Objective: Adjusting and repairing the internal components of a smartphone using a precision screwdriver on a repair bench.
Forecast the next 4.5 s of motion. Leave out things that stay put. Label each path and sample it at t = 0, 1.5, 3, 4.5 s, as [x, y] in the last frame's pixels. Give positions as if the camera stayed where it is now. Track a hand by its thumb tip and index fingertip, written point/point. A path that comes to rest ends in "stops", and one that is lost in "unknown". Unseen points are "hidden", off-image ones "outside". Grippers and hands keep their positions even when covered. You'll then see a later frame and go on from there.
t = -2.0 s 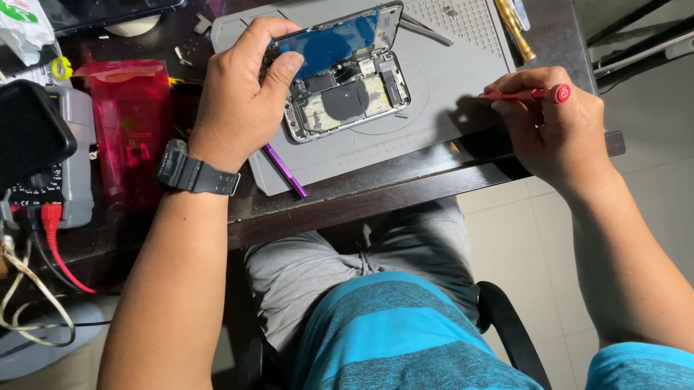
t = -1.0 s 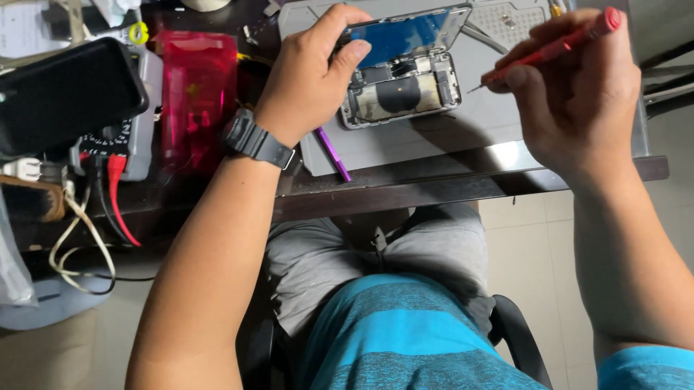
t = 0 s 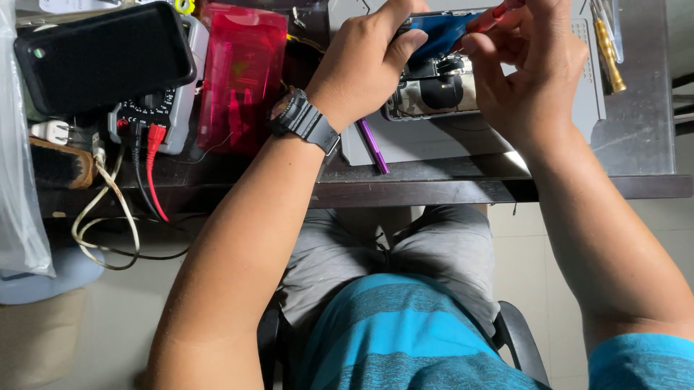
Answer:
red precision screwdriver: [488, 18] [476, 18] [484, 9] [457, 9]
right hand: [468, 34]/outside [469, 33]/outside [480, 13]/[486, 11] [463, 13]/outside

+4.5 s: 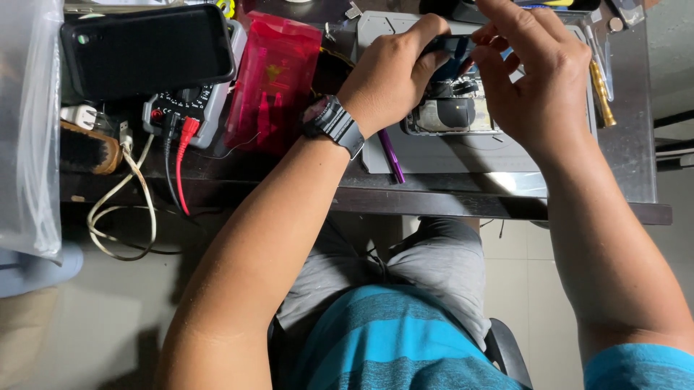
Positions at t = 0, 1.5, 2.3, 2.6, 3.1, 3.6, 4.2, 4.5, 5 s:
red precision screwdriver: [485, 39] [488, 36] [489, 38] [488, 42] [495, 42] [575, 41] [511, 106] stops
right hand: [488, 43]/outside [495, 41]/outside [479, 55]/[491, 2] [471, 54]/[488, 8] [490, 52]/[504, 5] [561, 41]/[555, 28] [480, 104]/[481, 95] stops

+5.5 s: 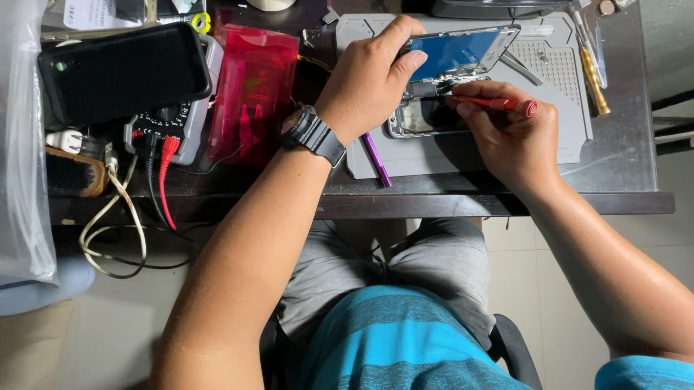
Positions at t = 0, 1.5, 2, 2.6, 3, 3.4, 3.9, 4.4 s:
red precision screwdriver: [493, 103] [641, 95] [617, 72] [614, 74] [613, 75] [614, 76] [619, 76] [622, 92]
left hand: [422, 55]/[421, 39] [408, 57]/[405, 43] [408, 57]/[406, 41] stops
right hand: [463, 103]/[459, 92] [606, 94]/[616, 88] [589, 74]/[601, 68] [582, 76]/[594, 70] [582, 77]/[595, 71] [582, 77]/[596, 72] [585, 75]/[599, 72] [585, 92]/[598, 88]

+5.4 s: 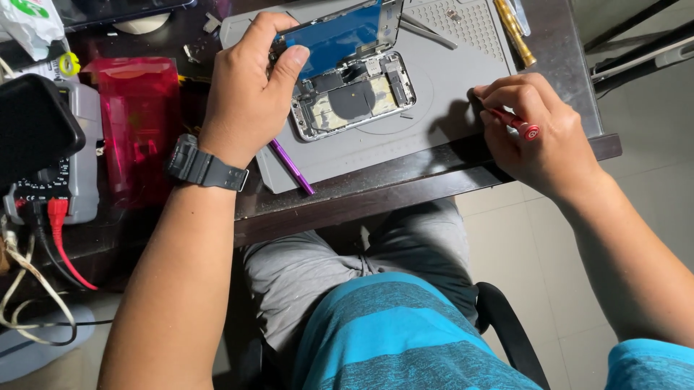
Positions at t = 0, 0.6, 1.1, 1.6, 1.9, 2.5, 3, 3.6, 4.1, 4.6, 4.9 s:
red precision screwdriver: [505, 117] [515, 107] [516, 108] [519, 106] [520, 106] [524, 103] [535, 94] [538, 90] stops
right hand: [492, 108]/[495, 105] [498, 99]/[500, 100] [499, 100]/[500, 101] [502, 98]/[504, 101] [501, 99]/[505, 102] [502, 97]/[510, 100] [506, 91]/[520, 85] [503, 92]/[515, 86] stops

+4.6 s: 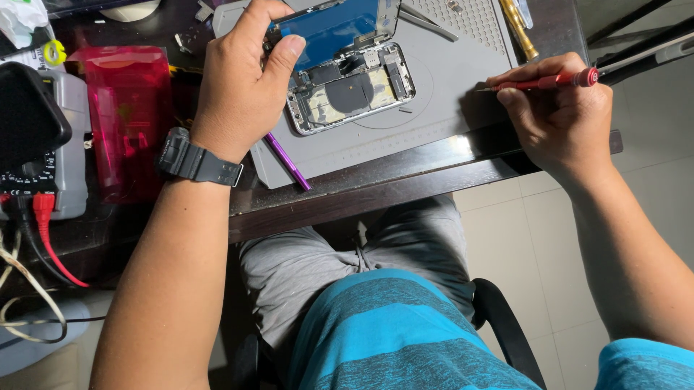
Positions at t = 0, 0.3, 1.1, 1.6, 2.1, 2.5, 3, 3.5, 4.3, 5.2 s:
red precision screwdriver: [540, 83] [540, 82] [538, 81] [540, 81] [544, 78] [542, 78] [542, 78] [544, 78] [522, 66] [520, 58]
right hand: [503, 85]/[513, 81] [502, 86]/[514, 81] [501, 84]/[512, 80] [503, 84]/[513, 79] [508, 81]/[519, 79] [506, 80]/[517, 80] [506, 82]/[522, 77] [507, 81]/[521, 78] [506, 54]/[507, 49] [508, 55]/[508, 50]

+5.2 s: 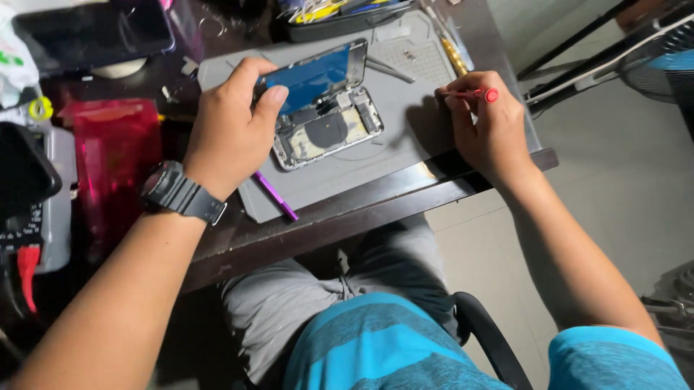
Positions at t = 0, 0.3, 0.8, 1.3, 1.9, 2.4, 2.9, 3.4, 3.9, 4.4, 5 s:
red precision screwdriver: [468, 94] [473, 95] [478, 105] [474, 109] [475, 110] [478, 107] [481, 106] [477, 112] [478, 112] [480, 109] [484, 100]
left hand: [279, 91]/[275, 76] [285, 94]/[282, 80] [285, 101]/[281, 84] stops
right hand: [458, 92]/[458, 88] [457, 95]/[461, 90] [458, 99]/[471, 97] [454, 100]/[468, 101] [455, 101]/[467, 102] [457, 102]/[470, 99] [456, 105]/[474, 105] [453, 107]/[475, 113] [455, 107]/[475, 114] [457, 104]/[475, 109] [463, 98]/[470, 94]

